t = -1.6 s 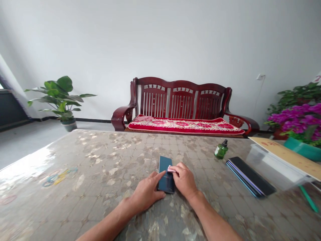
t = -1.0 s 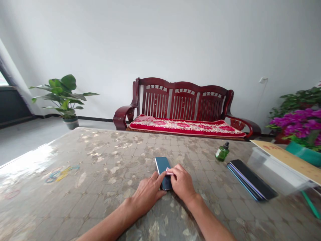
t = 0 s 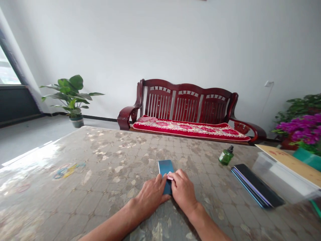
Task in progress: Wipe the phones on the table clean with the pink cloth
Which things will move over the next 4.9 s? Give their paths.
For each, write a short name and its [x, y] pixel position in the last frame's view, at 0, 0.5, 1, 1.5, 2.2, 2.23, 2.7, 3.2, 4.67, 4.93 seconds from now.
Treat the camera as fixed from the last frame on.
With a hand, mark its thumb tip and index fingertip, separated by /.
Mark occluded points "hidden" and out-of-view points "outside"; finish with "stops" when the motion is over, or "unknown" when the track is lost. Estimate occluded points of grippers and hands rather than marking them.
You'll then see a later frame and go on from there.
blue phone: [167, 177] [167, 176] [171, 182] [176, 193] [176, 194] [176, 194] [175, 191] [173, 188] [187, 183] [187, 186]
pink cloth: [171, 176] [170, 176] [173, 181] [174, 176] [175, 173] [175, 174] [174, 174] [175, 172] [199, 168] [197, 168]
left hand: [168, 196]/[169, 178] [168, 193]/[166, 173] [173, 199]/[169, 178] [178, 214]/[170, 187] [179, 214]/[170, 186] [179, 214]/[170, 186] [177, 211]/[167, 191] [176, 180]/[172, 178] [177, 193]/[180, 192] [177, 196]/[178, 195]
right hand: [174, 178]/[168, 178] [175, 180]/[168, 178] [177, 184]/[171, 185] [178, 177]/[173, 179] [178, 173]/[173, 175] [177, 175]/[173, 177] [177, 174]/[172, 174] [177, 174]/[173, 173] [200, 162]/[195, 166] unknown

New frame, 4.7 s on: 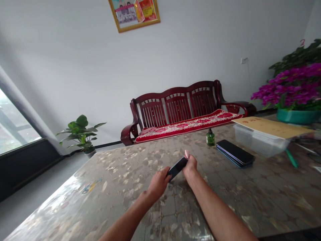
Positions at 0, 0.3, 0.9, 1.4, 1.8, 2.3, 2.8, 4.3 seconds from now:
blue phone: [177, 168] [177, 170] [170, 164] [169, 175] [172, 176] [173, 177] [172, 174] [172, 174]
pink cloth: [187, 155] [184, 155] [179, 156] [176, 159] [174, 162] [172, 163] [176, 159] [167, 157]
left hand: [169, 177]/[171, 176] [170, 179]/[172, 179] [164, 153]/[164, 155] [165, 155]/[164, 162] [168, 155]/[169, 159] [170, 157]/[174, 160] [167, 173]/[164, 163] [170, 181]/[163, 167]

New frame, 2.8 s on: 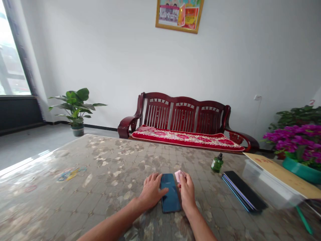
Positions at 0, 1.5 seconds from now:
pink cloth: [179, 175] [173, 171]
left hand: [165, 189]/[162, 175] [165, 200]/[161, 179]
right hand: [181, 174]/[178, 174] [173, 172]/[176, 167]

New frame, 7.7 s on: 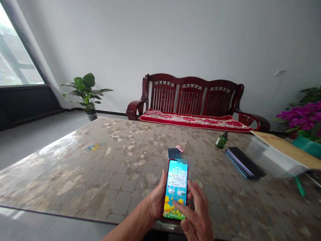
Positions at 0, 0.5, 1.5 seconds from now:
left hand: [164, 168]/[189, 184] [165, 169]/[189, 184] [163, 167]/[186, 178]
right hand: [185, 226]/[177, 202] [191, 220]/[187, 195] [190, 222]/[185, 203]

